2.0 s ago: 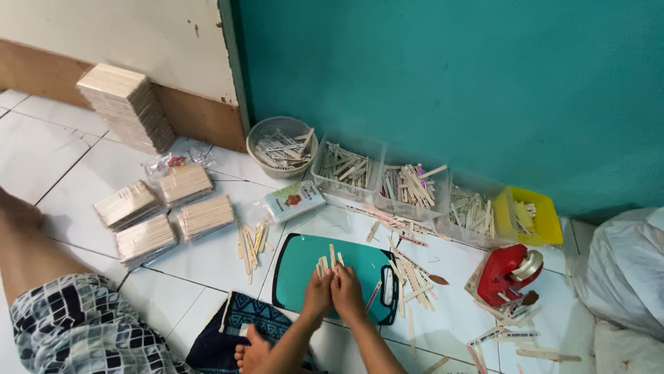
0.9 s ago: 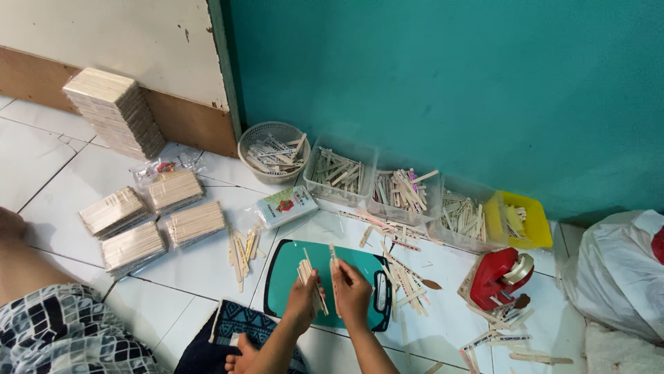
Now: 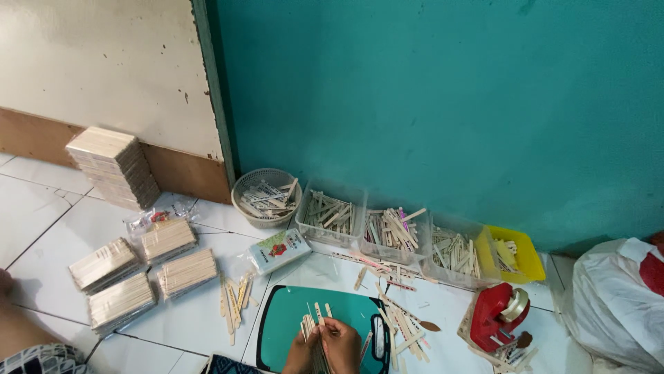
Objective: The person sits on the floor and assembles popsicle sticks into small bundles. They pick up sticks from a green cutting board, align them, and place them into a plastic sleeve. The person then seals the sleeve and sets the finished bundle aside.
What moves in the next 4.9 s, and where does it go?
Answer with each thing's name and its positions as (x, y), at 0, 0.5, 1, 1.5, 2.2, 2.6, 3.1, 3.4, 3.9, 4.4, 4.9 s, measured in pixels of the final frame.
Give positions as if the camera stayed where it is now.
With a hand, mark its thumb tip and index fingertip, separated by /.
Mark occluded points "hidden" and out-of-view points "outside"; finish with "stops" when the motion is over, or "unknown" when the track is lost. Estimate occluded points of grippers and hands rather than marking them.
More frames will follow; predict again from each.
bundle of popsicle sticks: (309, 331) (309, 331) (317, 334) (312, 344) (302, 335) (306, 338) (304, 340) (303, 344) (301, 350) stops
plain popsicle stick: (329, 313) (329, 314) (329, 313) (327, 318) (327, 318) (327, 318) (327, 318) (327, 318) (327, 318) (326, 324) (349, 342)
left hand: (317, 326)/(322, 325) (318, 328)/(317, 324) (332, 337)/(327, 323) (327, 341)/(327, 339) (312, 324)/(318, 325) (317, 331)/(320, 333) (315, 331)/(316, 334) (314, 332)/(316, 339) (315, 340)/(313, 345) (312, 345)/(310, 336) (306, 339)/(307, 338)
right hand: (322, 325)/(323, 321) (322, 329)/(320, 324) (323, 329)/(323, 324) (322, 342)/(319, 331) outside/(317, 302) outside/(321, 299) outside/(316, 304) outside/(311, 308) outside/(308, 308) (338, 338)/(336, 325) (354, 352)/(355, 349)

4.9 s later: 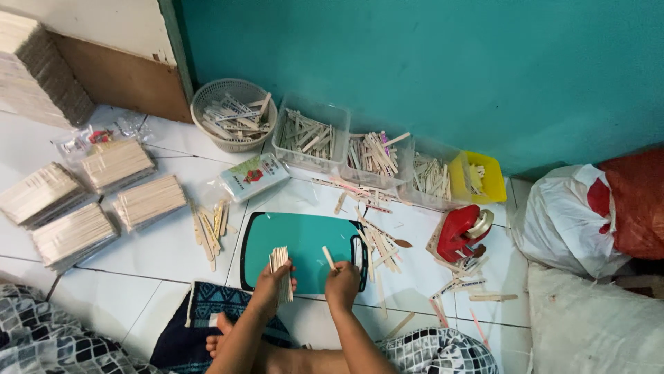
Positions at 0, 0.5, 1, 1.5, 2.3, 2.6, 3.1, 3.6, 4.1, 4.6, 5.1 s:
bundle of popsicle sticks: (281, 271) (283, 269) (280, 266) (280, 264) (279, 265) (283, 264) (267, 261) (273, 263) (278, 264) (290, 268) (281, 267)
handful of printed popsicle sticks: (380, 244) (380, 244) (380, 244) (373, 235) (379, 241) (376, 226) (300, 245) stops
left hand: (290, 260)/(289, 259) (291, 262)/(292, 257) (290, 260)/(287, 256) (290, 258)/(287, 257) (291, 260)/(287, 259) (293, 259)/(291, 256) (277, 250)/(272, 246) (283, 253)/(276, 248) (290, 255)/(285, 254) (303, 272)/(299, 262) (296, 263)/(293, 255)
right hand: (333, 267)/(334, 265) (294, 272)/(292, 266) (366, 245)/(362, 242) (366, 242)/(377, 228) (384, 247)/(383, 239) (385, 245)/(378, 229) (311, 253)/(311, 246) (314, 252)/(313, 246) (298, 263)/(290, 249) (303, 256)/(301, 237) (299, 250)/(300, 235)

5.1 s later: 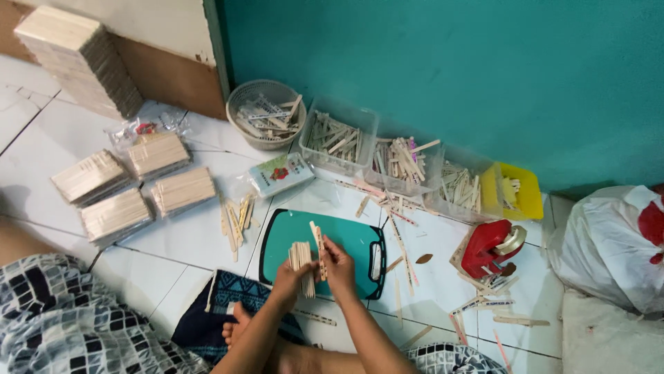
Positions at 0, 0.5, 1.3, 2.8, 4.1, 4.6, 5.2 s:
bundle of popsicle sticks: (302, 266) (300, 264) (305, 274) (305, 271) (276, 258) stops
small bunch of popsicle sticks: hidden hidden hidden hidden (322, 253) (334, 243) (390, 223)
left hand: (316, 263)/(314, 255) (309, 257)/(308, 254) (320, 264)/(320, 263) (318, 263)/(317, 268) (283, 245)/(280, 243) (281, 245)/(277, 244) (285, 241)/(280, 242)
right hand: (320, 251)/(323, 236) (314, 264)/(315, 244) (305, 310)/(320, 232) (301, 311)/(319, 235) (330, 255)/(333, 256) (346, 255)/(345, 240) (396, 232)/(392, 231)

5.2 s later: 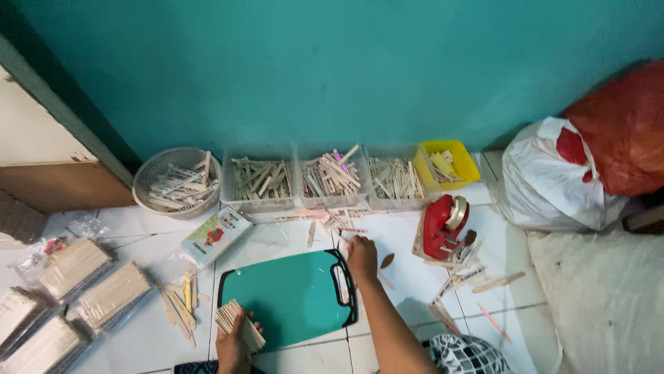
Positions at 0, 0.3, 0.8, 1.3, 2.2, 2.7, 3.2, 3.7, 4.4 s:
small bunch of popsicle sticks: (347, 241) (371, 240) (368, 263) (371, 294) (293, 301) (300, 297) (306, 299) (299, 301) (294, 295)
left hand: (240, 306)/(238, 309) (240, 308)/(237, 309) (240, 309)/(238, 308) (239, 310)/(237, 310) (239, 311)/(239, 310) (238, 311)/(238, 310) (238, 310)/(238, 311) (238, 310)/(237, 310) (254, 312)/(247, 309)
right hand: (355, 248)/(350, 248) (380, 250)/(377, 245) (377, 273)/(381, 264) (373, 304)/(382, 300) (306, 308)/(304, 292) (315, 303)/(310, 306) (313, 313)/(316, 309) (306, 312)/(304, 312) (303, 308)/(300, 302)

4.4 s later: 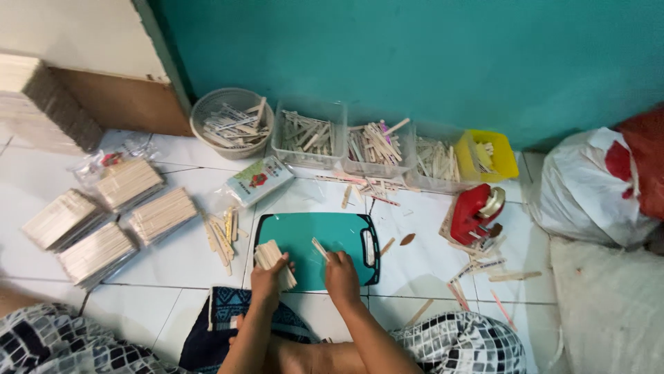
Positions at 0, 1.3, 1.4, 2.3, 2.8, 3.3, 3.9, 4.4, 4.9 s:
bundle of popsicle sticks: (274, 263) (298, 275) (298, 274) (291, 274) (293, 269) (297, 272) (294, 276) (307, 274) (307, 279)
tan popsicle stick: (387, 247) (387, 247) (387, 247) (397, 240) (323, 257) hidden hidden hidden hidden
left hand: (288, 254)/(280, 251) (308, 270)/(308, 256) (308, 271)/(307, 254) (304, 267)/(298, 263) (306, 266)/(295, 255) (309, 270)/(298, 256) (306, 272)/(305, 257) (320, 285)/(312, 264) (322, 289)/(313, 270)
right hand: (327, 262)/(325, 257) (301, 307)/(302, 238) (300, 306)/(303, 238) (395, 245)/(401, 241) (324, 255)/(323, 249) (313, 281)/(306, 251) (297, 311)/(300, 239) (298, 266)/(299, 246) (296, 261)/(296, 256)

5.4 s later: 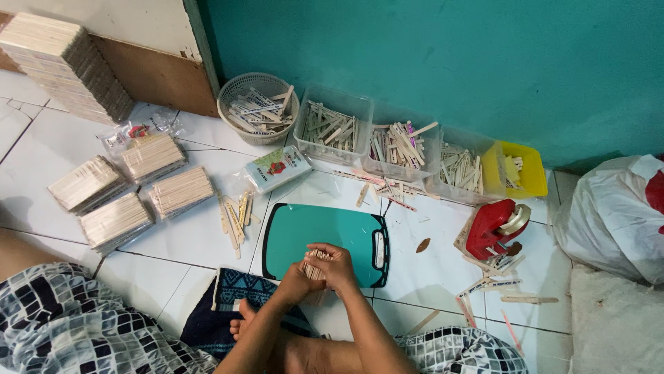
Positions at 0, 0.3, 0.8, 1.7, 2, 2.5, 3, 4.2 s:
bundle of popsicle sticks: (315, 269) (317, 269) (317, 268) (309, 267) (308, 270) (308, 269) (307, 271) (289, 252)
left hand: (327, 283)/(324, 268) (329, 282)/(325, 264) (330, 280)/(322, 252) (327, 274)/(323, 248) (327, 274)/(325, 249) (320, 272)/(314, 252) (321, 270)/(314, 253) (305, 248)/(292, 241)
right hand: (305, 258)/(307, 248) (307, 257)/(308, 245) (309, 256)/(310, 247) (304, 306)/(301, 241) (302, 311)/(297, 244) (302, 305)/(313, 235) (307, 312)/(321, 233) (306, 261)/(313, 247)

